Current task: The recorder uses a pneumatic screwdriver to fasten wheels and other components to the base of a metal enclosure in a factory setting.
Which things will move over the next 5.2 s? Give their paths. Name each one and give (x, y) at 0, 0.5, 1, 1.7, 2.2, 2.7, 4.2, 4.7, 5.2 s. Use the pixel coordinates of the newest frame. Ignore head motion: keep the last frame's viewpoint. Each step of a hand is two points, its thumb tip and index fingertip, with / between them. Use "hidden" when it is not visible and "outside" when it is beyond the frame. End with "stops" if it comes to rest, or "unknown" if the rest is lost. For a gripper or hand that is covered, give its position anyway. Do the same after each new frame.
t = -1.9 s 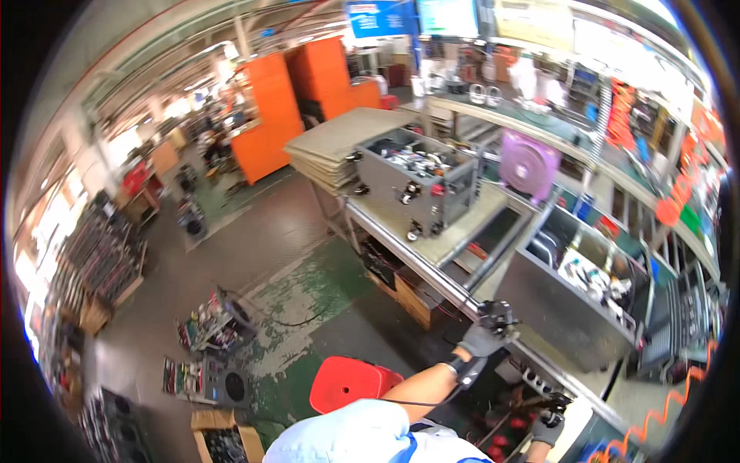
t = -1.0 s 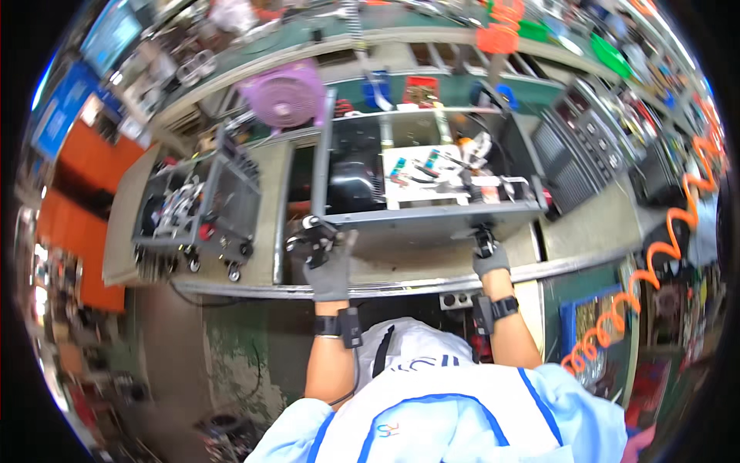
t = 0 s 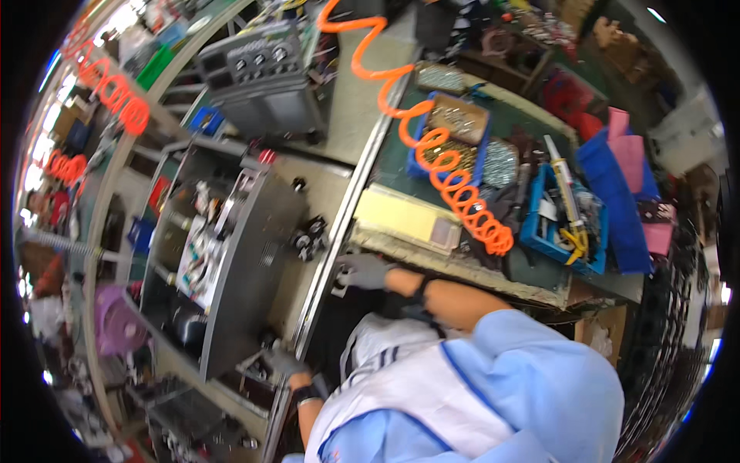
black caster with white hub: (268, 340) (270, 320) stops
pneumatic screwdriver with orange coiled hose: (523, 185) (523, 185) (523, 185) (523, 185) (540, 190) (557, 213) (253, 232) (351, 218) (373, 251)
left hand: (275, 337)/(263, 335) (391, 217)/(386, 209) (449, 177)/(441, 158) (454, 180)/(445, 172) (452, 185)/(449, 177) (454, 154)/(448, 151) (361, 347)/(363, 348) (318, 318)/(318, 320) (284, 333)/(291, 334)
right hand: (350, 278)/(343, 255) (505, 248)/(503, 245) (510, 213)/(527, 201) (512, 193)/(532, 180) (544, 183)/(539, 180) (566, 207)/(553, 201) (251, 255)/(237, 223) (362, 246)/(338, 217) (383, 270)/(354, 250)

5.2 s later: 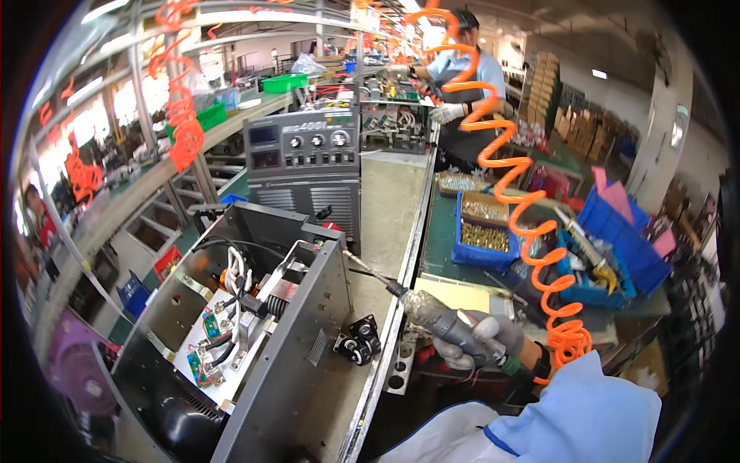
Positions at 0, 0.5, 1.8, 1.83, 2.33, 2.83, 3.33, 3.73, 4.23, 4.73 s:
pneumatic screwdriver with orange coiled hose: (449, 326) (456, 418) (438, 462) (437, 462) outside outside (433, 449) (426, 449) (424, 454) (422, 456)
left hand: outside outside outside/(353, 462) outside outside outside outside outside outside outside
right hand: (474, 334)/(424, 335) (480, 429)/(442, 427) outside/(421, 457) outside/(420, 457) outside outside (471, 459)/(425, 456) (463, 461)/(418, 455) stops

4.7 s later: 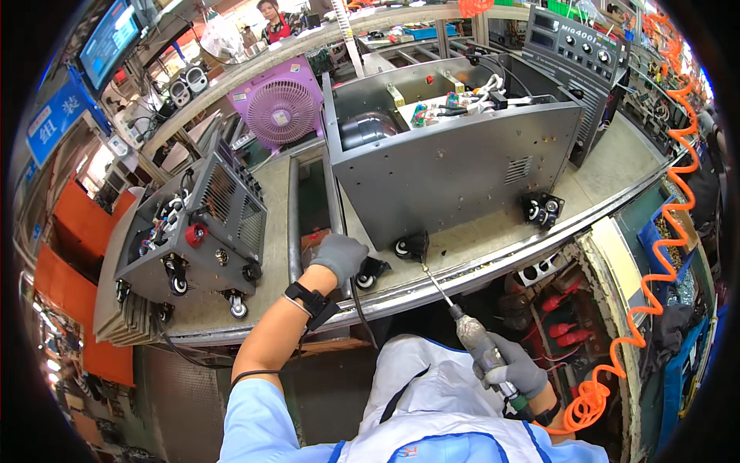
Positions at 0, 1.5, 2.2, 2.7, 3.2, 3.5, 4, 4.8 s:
black caster with white hub: (369, 273) (377, 183) (381, 181) stops
pneumatic screwdriver with orange coiled hose: (479, 345) (452, 274) (459, 270) (453, 271) (452, 270) (445, 273) (435, 268) (438, 319)
left hand: (355, 256)/(357, 253) (348, 176)/(336, 156) (363, 166)/(359, 144) (366, 164)/(361, 144) (365, 166)/(360, 144) (365, 166)/(360, 145) (360, 164)/(357, 143) (354, 236)/(368, 230)
right hand: (492, 380)/(474, 340) (453, 317)/(447, 271) (471, 309)/(456, 266) (462, 312)/(453, 272) (461, 314)/(452, 276) (449, 317)/(444, 279) (435, 301)/(430, 273) (452, 360)/(433, 316)

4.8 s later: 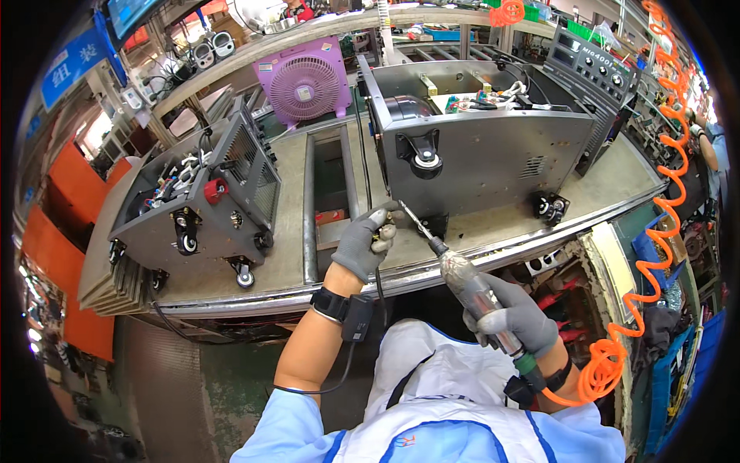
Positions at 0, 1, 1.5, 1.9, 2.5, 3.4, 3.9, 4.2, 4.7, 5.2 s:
pneumatic screwdriver with orange coiled hose: (471, 289) (461, 291) (461, 287) (456, 284) (443, 258) (429, 247) (442, 272) (445, 269) (437, 245) (422, 235)
handful of brass screws: (378, 236) (375, 228) (373, 219) (372, 220) (387, 216) (378, 207) (379, 206) (380, 206) (381, 206) (379, 228)
left hand: (379, 211)/(391, 207) (381, 202)/(394, 197) (383, 191)/(394, 191) (383, 191)/(395, 190) (384, 186)/(394, 184) (375, 174)/(388, 181) (377, 166)/(391, 177) (374, 165)/(391, 174) (377, 185)/(382, 185) (379, 200)/(389, 206)
right hand: (487, 327)/(462, 289) (464, 338)/(460, 276) (469, 332)/(457, 276) (460, 331)/(456, 269) (438, 300)/(442, 256) (422, 281)/(419, 251) (444, 319)/(437, 268) (464, 312)/(436, 271) (437, 288)/(429, 248) (419, 270)/(409, 245)

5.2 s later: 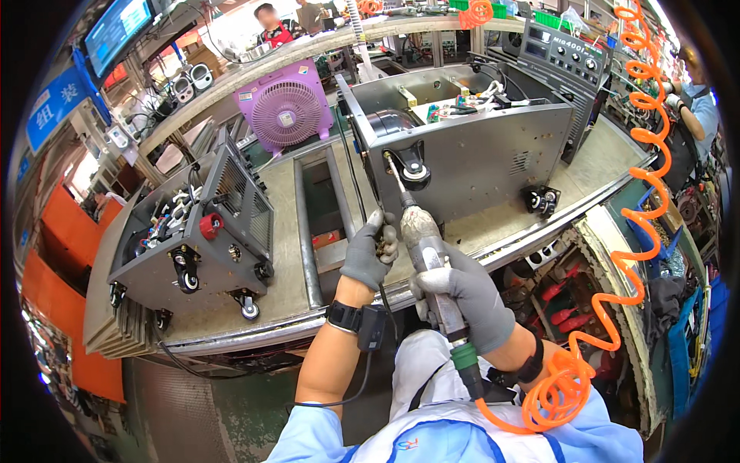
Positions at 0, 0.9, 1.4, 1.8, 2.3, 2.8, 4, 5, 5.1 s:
pneumatic screwdriver with orange coiled hose: (425, 245) (457, 291) (461, 294) (487, 245) (475, 237) (472, 223) (490, 309) (508, 313) (508, 311)
handful of brass screws: (380, 244) hidden hidden (382, 252) (393, 257) (398, 259) hidden hidden hidden
left hand: (377, 216)/(388, 221) (365, 194)/(378, 202) (377, 207)/(389, 212) (379, 236)/(381, 232) (388, 235)/(398, 235) (398, 237)/(406, 233) (415, 239)/(423, 247) (420, 239)/(415, 228) (424, 242)/(417, 229)
right hand: (427, 280)/(414, 257) (470, 332)/(448, 290) (470, 341)/(462, 276) (495, 288)/(478, 242) (482, 276)/(468, 231) (475, 242)/(458, 236) (498, 341)/(482, 296) (514, 346)/(500, 307) (515, 346)/(502, 306)

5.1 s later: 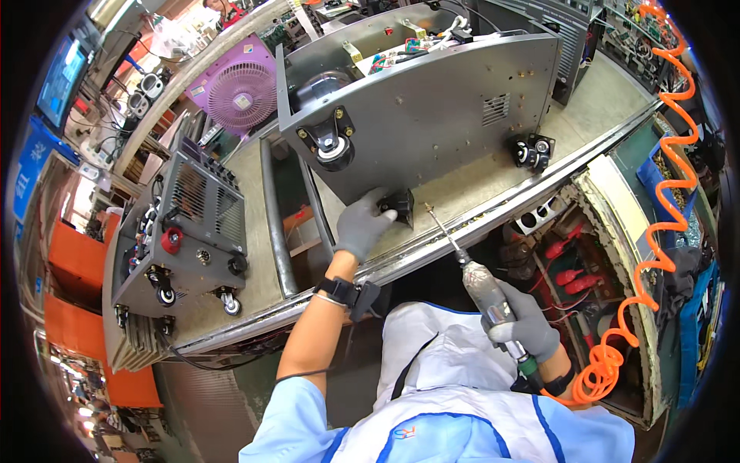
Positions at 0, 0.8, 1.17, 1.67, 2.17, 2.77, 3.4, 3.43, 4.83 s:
black caster with white hub: (398, 207) (386, 209) (382, 210) stops
pneumatic screwdriver with orange coiled hose: (487, 294) (452, 274) (440, 265) (428, 265) (435, 260) (432, 265) (426, 263) (429, 263) (425, 294)
left hand: (392, 213)/(385, 196) (364, 215)/(353, 211) (367, 210)/(350, 204) (359, 204)/(347, 204) (363, 199)/(354, 201) (364, 199)/(353, 203) (348, 203)/(347, 203) (343, 204)/(346, 204) (353, 213)/(363, 219)
right hand: (492, 338)/(482, 285) (453, 306)/(450, 262) (437, 295)/(444, 251) (427, 298)/(441, 249) (433, 294)/(445, 247) (428, 295)/(431, 255) (424, 295)/(438, 246) (424, 296)/(439, 247) (427, 333)/(424, 278)

